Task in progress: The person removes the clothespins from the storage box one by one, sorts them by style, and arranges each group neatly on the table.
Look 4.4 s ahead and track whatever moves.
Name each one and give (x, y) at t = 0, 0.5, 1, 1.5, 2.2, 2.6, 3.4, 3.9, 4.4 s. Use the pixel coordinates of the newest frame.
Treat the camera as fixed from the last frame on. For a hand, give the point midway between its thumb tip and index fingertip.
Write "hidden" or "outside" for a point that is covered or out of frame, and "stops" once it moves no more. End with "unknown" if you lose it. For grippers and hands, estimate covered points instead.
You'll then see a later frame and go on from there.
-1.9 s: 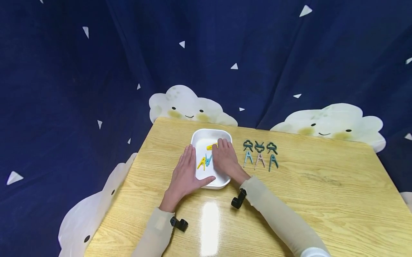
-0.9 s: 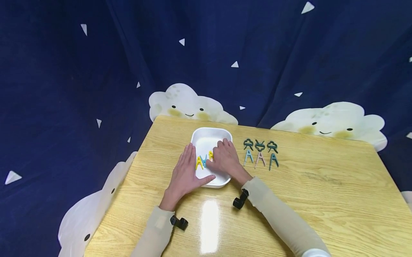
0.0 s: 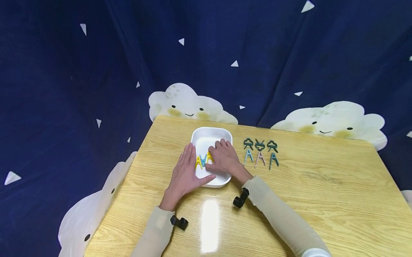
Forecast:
yellow clothespin: (209, 158) (210, 158) (209, 158) (209, 157) (216, 159) (225, 156) (248, 162) (250, 169) (249, 171)
right hand: (211, 160) (212, 161) (210, 160) (211, 160) (217, 160) (226, 157) (248, 162) (250, 170) (250, 171)

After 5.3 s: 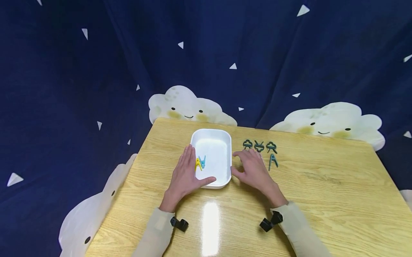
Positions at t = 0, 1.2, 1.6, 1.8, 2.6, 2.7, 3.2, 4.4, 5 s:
yellow clothespin: (198, 164) (198, 164) (199, 168) (200, 168) (202, 168) (202, 168) (203, 169) (205, 165) (220, 163)
right hand: (234, 161) (201, 164) (203, 166) (203, 166) (200, 169) (200, 169) (202, 169) (205, 165) (220, 164)

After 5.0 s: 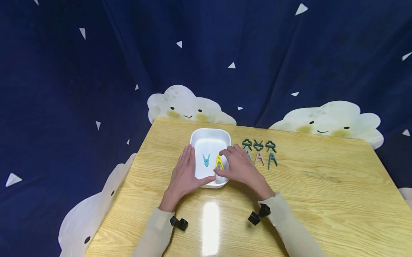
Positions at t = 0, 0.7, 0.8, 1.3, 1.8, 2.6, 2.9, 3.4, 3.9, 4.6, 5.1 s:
yellow clothespin: (219, 162) (245, 167) (248, 168) (260, 172) stops
right hand: (219, 163) (244, 167) (247, 168) (259, 172) (259, 172) (224, 165) (215, 161) (212, 160) (213, 165) (205, 163) (207, 164)

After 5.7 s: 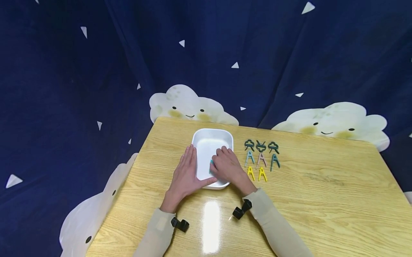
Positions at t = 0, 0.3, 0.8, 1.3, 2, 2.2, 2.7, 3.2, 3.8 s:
bright blue clothespin: (212, 163) (212, 165) (212, 166) (211, 165) (246, 166) (259, 169) (276, 173) stops
right hand: (216, 164) (212, 166) (212, 168) (212, 166) (246, 167) (258, 169) (274, 173) (277, 175) unknown

